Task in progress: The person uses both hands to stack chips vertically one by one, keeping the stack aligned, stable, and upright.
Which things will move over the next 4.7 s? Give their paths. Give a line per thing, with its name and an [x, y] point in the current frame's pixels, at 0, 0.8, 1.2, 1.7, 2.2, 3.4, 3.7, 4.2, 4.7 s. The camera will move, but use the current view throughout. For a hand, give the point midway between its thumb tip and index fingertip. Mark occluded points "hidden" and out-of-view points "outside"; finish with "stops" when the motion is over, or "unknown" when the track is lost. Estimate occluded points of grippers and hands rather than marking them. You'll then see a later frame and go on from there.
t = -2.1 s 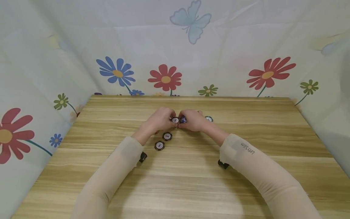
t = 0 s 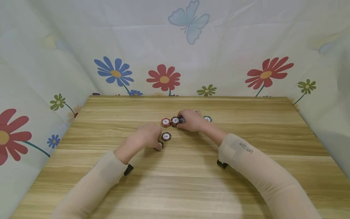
black poker chip: [160, 145] [160, 146] [160, 142] [163, 134] [166, 127] [174, 120] stops
left hand: [162, 145] [161, 145] [161, 142] [165, 136] [170, 128] [177, 122] [179, 122] stops

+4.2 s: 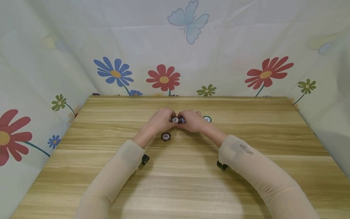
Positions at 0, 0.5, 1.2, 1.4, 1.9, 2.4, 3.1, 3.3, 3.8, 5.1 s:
black poker chip: [166, 136] [166, 136] [166, 136] [167, 136] [167, 136] [166, 137] [167, 135] [168, 131] [171, 124] [174, 119]
left hand: [179, 122] [179, 119] [170, 135] [169, 136] [169, 136] [168, 136] [169, 135] [170, 132] [173, 125] [177, 121]

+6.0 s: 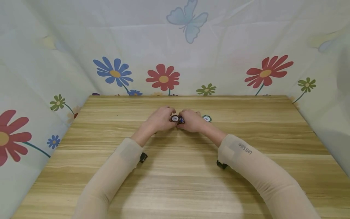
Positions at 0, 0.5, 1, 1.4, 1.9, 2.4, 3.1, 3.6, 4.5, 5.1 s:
red poker chip: [127, 145] [127, 145] [127, 145] [127, 145] [127, 145] [129, 146] [130, 147] [132, 143] [150, 129] [157, 124]
left hand: [178, 118] [173, 120] [161, 123] [149, 129] [136, 144] [132, 146] [131, 146] [133, 143] [155, 129] [162, 125]
right hand: [181, 123] [178, 121] [171, 120] [169, 122] [167, 122] [168, 123] stops

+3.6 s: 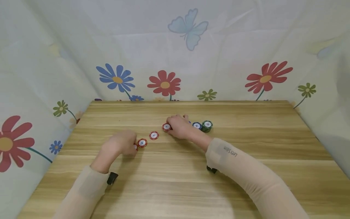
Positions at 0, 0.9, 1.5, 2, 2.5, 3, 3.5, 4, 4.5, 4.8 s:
red poker chip: [134, 148] [151, 134] [158, 129] [163, 127] [165, 126] stops
left hand: [135, 148] [156, 134] [163, 129] [166, 127] [169, 127] [167, 127] [168, 127] [164, 127] [150, 139] [146, 143]

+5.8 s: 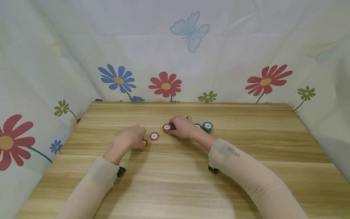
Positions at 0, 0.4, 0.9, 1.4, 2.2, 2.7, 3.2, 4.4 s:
red poker chip: [143, 143] [147, 139] [155, 132] [162, 129] [165, 127] stops
left hand: [145, 143] [147, 141] [158, 133] [164, 130] [168, 127] [167, 129] [169, 128] [158, 135]

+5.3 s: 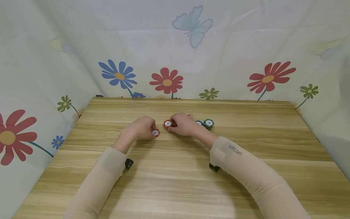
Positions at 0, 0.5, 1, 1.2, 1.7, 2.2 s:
red poker chip: [155, 133] [155, 132] [158, 127] [158, 126] [161, 123] [166, 123]
left hand: [158, 135] [156, 135] [160, 129] [160, 127] [164, 124] [167, 125]

